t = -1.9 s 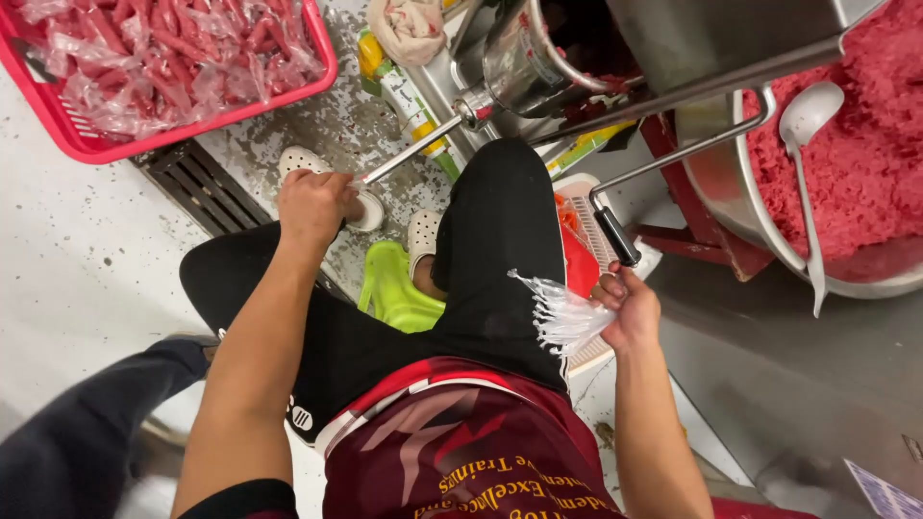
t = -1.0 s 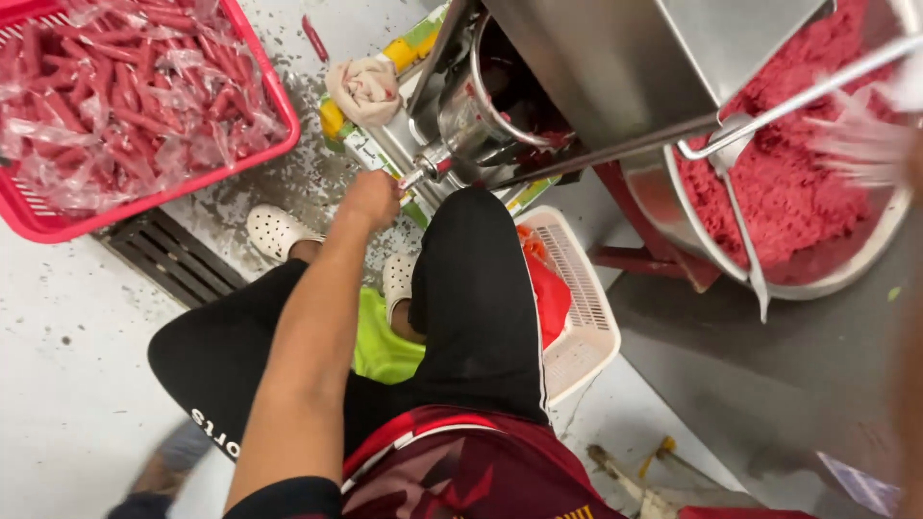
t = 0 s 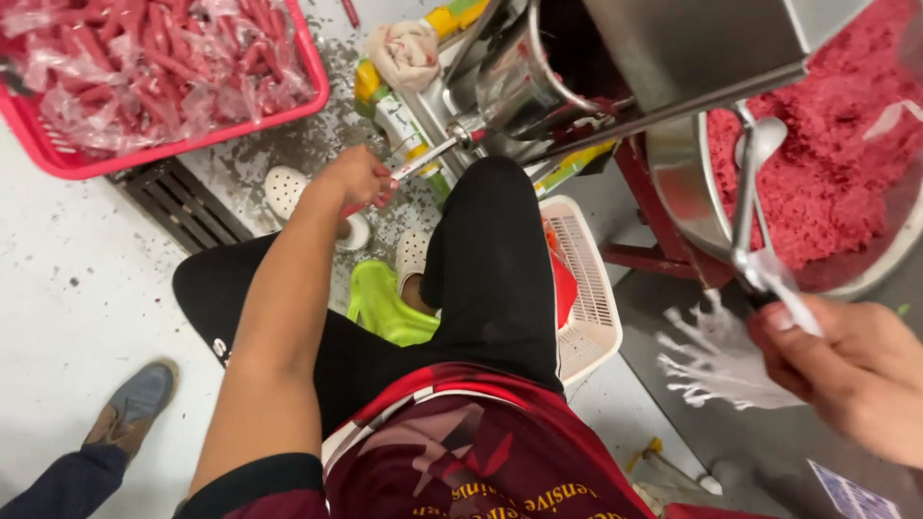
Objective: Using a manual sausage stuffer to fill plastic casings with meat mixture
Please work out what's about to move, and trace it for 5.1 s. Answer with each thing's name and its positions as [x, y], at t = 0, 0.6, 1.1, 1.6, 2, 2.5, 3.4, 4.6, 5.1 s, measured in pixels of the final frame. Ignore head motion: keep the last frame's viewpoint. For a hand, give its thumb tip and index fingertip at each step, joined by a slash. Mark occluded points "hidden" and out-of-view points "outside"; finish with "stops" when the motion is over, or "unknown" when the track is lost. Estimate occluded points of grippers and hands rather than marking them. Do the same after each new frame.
metal crank with black grip: [743, 223] [650, 163] [668, 149] [668, 149] [668, 149] [668, 149] [676, 151] hidden hidden
bunch of clear plastic casings: [743, 346] [599, 244] [509, 319] [491, 323] [485, 315] [563, 291] [650, 184] hidden hidden
clear plastic sausage casing: [378, 187] [331, 186] hidden hidden hidden hidden hidden hidden hidden
clear plastic sausage casing: hidden hidden hidden hidden hidden [363, 220] [442, 151] [404, 173] [380, 181]
left hand: [396, 189]/[391, 194] [328, 210]/[326, 190] [502, 258]/[504, 256] [444, 249]/[471, 231] [457, 257]/[477, 240] [364, 207]/[352, 204] [451, 163]/[438, 175] [390, 183]/[383, 188] [383, 189]/[378, 202]
right hand: [763, 312]/[796, 378] [623, 221]/[620, 235] [535, 273]/[508, 283] [481, 268]/[464, 292] [472, 268]/[469, 298] [603, 244]/[587, 247] [640, 169]/[663, 179] unknown

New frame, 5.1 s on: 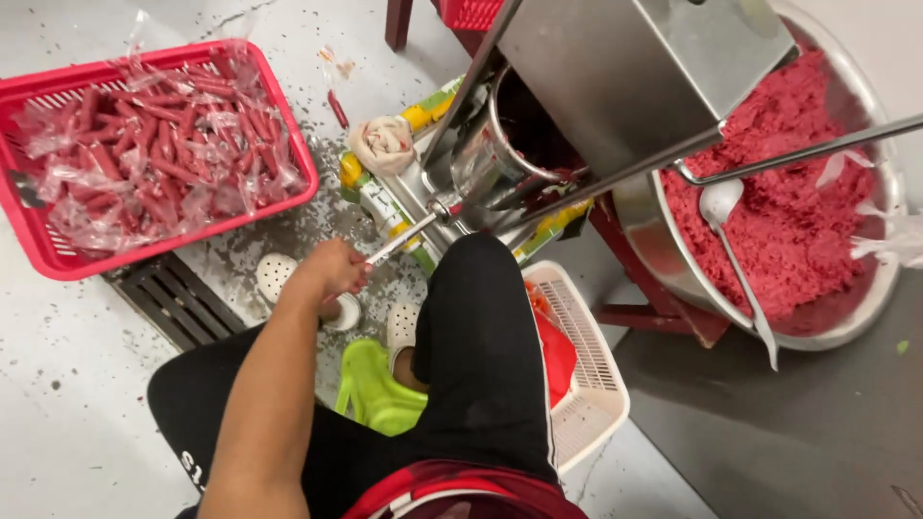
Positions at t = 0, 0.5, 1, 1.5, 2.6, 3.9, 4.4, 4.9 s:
metal crank with black grip: hidden [638, 263] [634, 226] [634, 226] [634, 226] hidden [789, 138] [807, 164]
bunch of clear plastic casings: hidden [608, 352] [575, 378] [486, 399] [615, 364] hidden [811, 173] [861, 204]
clear plastic sausage casing: [368, 262] [355, 277] hidden hidden hidden hidden hidden hidden
clear plastic sausage casing: hidden hidden hidden hidden [328, 286] [416, 227] [400, 244] [369, 263]
left hand: [370, 270]/[367, 283] [359, 284]/[356, 301] [267, 215]/[243, 191] [468, 333]/[500, 320] [328, 284]/[320, 275] [418, 241]/[408, 246] [403, 248]/[401, 262] [385, 254]/[371, 285]

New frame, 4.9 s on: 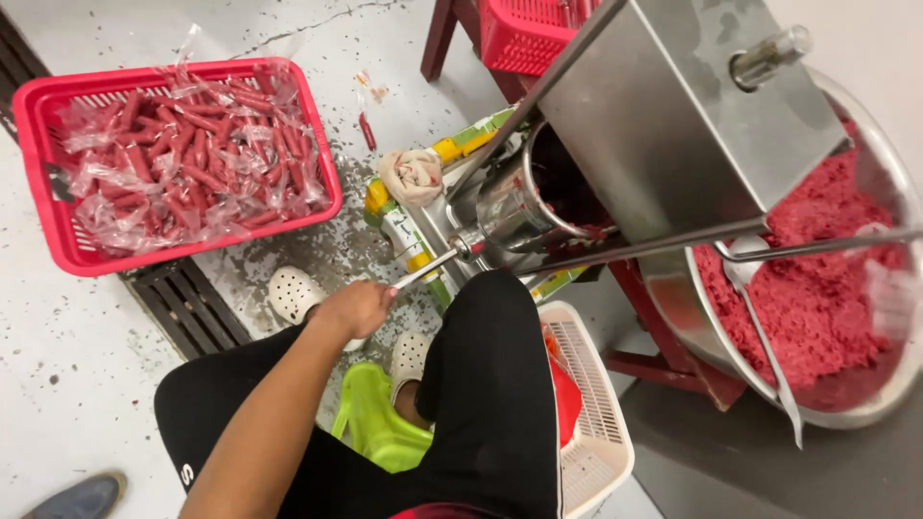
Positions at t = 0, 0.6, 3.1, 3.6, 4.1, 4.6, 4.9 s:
metal crank with black grip: [836, 245] [649, 291] hidden [719, 281] [703, 265] [817, 290] [635, 325]
bunch of clear plastic casings: [891, 293] [595, 410] hidden hidden hidden [879, 401] [582, 459]
clear plastic sausage casing: hidden hidden [438, 271] [413, 279] [368, 310] [335, 313] hidden
left hand: [399, 287]/[381, 317] [294, 253]/[299, 224] [427, 280]/[421, 296] [406, 289]/[408, 301] [388, 293]/[384, 313] [367, 312]/[353, 326] [277, 209]/[238, 202]
right hand: [888, 269]/[886, 281] [590, 385]/[565, 385] unknown

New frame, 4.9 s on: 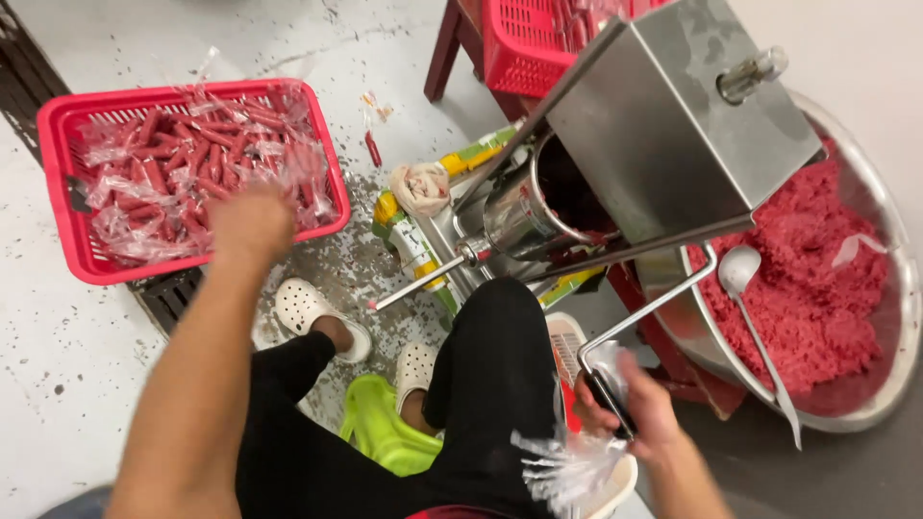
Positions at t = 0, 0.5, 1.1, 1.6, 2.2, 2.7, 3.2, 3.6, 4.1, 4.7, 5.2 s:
bunch of clear plastic casings: [591, 440] [509, 450] [484, 445] [599, 457] [615, 424] [594, 390] [585, 378] [581, 377] [582, 372] stops
clear plastic sausage casing: hidden hidden hidden [345, 311] [378, 302] [358, 315] [351, 311] [356, 311] [344, 330] [356, 314] [370, 311]
left hand: [300, 207]/[264, 201] [510, 400]/[511, 371] [467, 390]/[480, 392] [325, 311]/[336, 311] [390, 309]/[372, 308] [352, 317]/[351, 319] [348, 312]/[346, 303] [344, 316]/[351, 305] [341, 318]/[342, 319] [353, 318]/[352, 311] [376, 317]/[372, 305]
right hand: [623, 358]/[591, 404] [504, 413]/[492, 413] [480, 402]/[469, 426] [621, 408]/[592, 424] [639, 378]/[612, 382] [602, 356]/[597, 371] [585, 354]/[597, 380] [580, 355]/[590, 369] [573, 351]/[591, 371] stops

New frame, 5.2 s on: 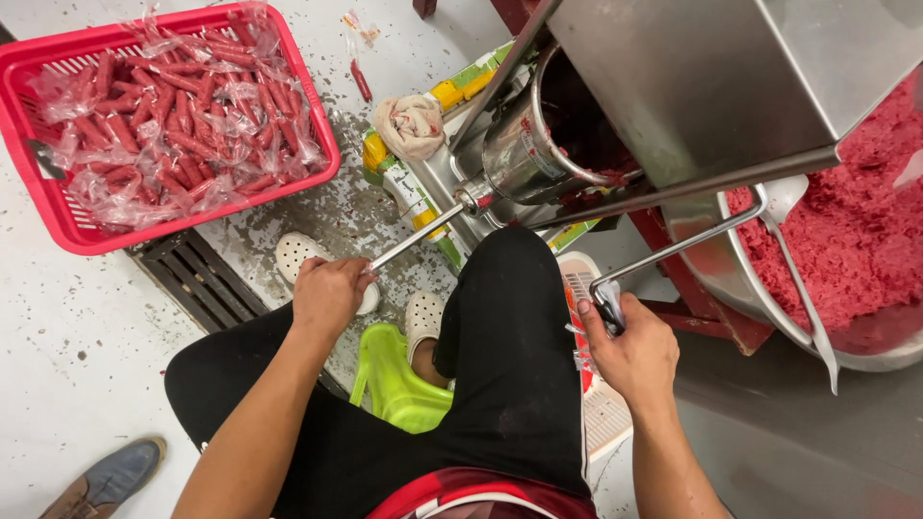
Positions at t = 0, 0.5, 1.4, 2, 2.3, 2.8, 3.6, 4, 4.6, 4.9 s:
metal crank with black grip: [665, 254] [763, 287] [681, 241] [677, 240] [674, 259] [689, 226] [698, 210] stops
bunch of clear plastic casings: [594, 324] [757, 408] [631, 309] [619, 311] [606, 340] [648, 270] [575, 346] [495, 411] [498, 371] [651, 341]
clear plastic sausage casing: [366, 270] [448, 204] [413, 240] [382, 261] [368, 271] [368, 271] hidden hidden hidden hidden
clear plastic sausage casing: hidden hidden hidden hidden hidden hidden hidden hidden [427, 341] [335, 277]
left hand: [372, 276]/[368, 263] [443, 231]/[438, 220] [421, 240]/[416, 258] [403, 248]/[402, 268] [397, 254]/[394, 273] [378, 281]/[368, 292] [352, 233]/[317, 212] [497, 348]/[508, 337] [412, 314]/[429, 313] [333, 277]/[323, 270]
right hand: [584, 308]/[609, 326] [700, 423]/[736, 454] [629, 264]/[632, 300] [623, 275]/[620, 312] [611, 303]/[611, 349] [636, 256]/[643, 279] [583, 315]/[590, 317] [481, 351]/[478, 376] [520, 325]/[493, 337] [685, 285]/[663, 292]

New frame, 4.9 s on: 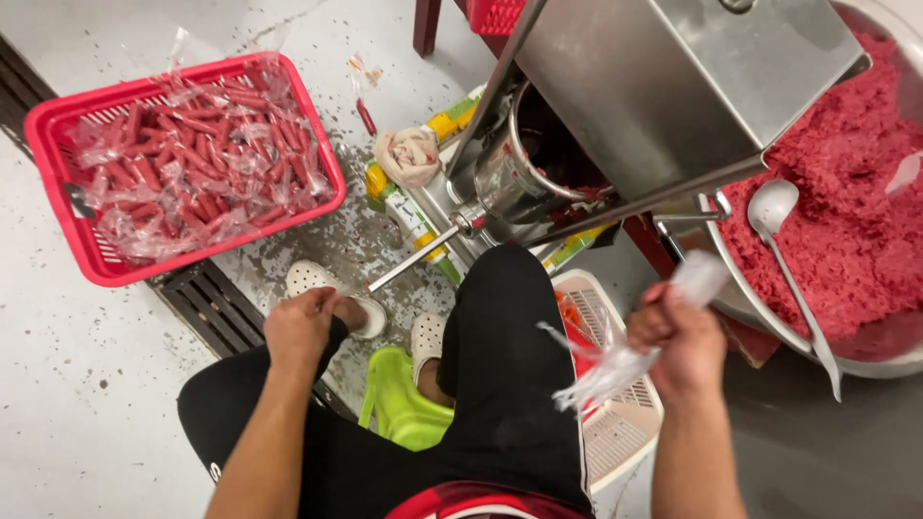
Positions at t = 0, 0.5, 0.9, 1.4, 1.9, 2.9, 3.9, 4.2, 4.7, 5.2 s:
metal crank with black grip: [675, 218] [675, 218] [681, 216] [649, 256] [699, 297] [653, 243] [655, 234] stops
bunch of clear plastic casings: [642, 346] [650, 348] [690, 278] [599, 327] [697, 464] [600, 346] [482, 381] [532, 366] [643, 354] [677, 302]
clear plastic sausage casing: [340, 297] [345, 292] [396, 268] [425, 246] [401, 268] [365, 285] hidden hidden hidden hidden
clear plastic sausage casing: hidden hidden hidden hidden hidden hidden hidden [405, 336] [348, 290] [361, 297]
left hand: [339, 297]/[329, 291] [349, 295]/[345, 284] [413, 269]/[403, 278] [411, 262]/[413, 270] [410, 266]/[410, 276] [366, 308]/[355, 296] [476, 338]/[483, 316] [392, 308]/[397, 308] [344, 293]/[338, 283] [358, 304]/[357, 290]
right hand: [671, 290]/[649, 298] [676, 295]/[653, 302] [699, 243]/[714, 245] [585, 320]/[613, 345] [677, 402]/[686, 446] [606, 290]/[621, 305] [486, 346]/[481, 372] [571, 321]/[542, 330] [664, 307]/[635, 322] [685, 276]/[664, 283]

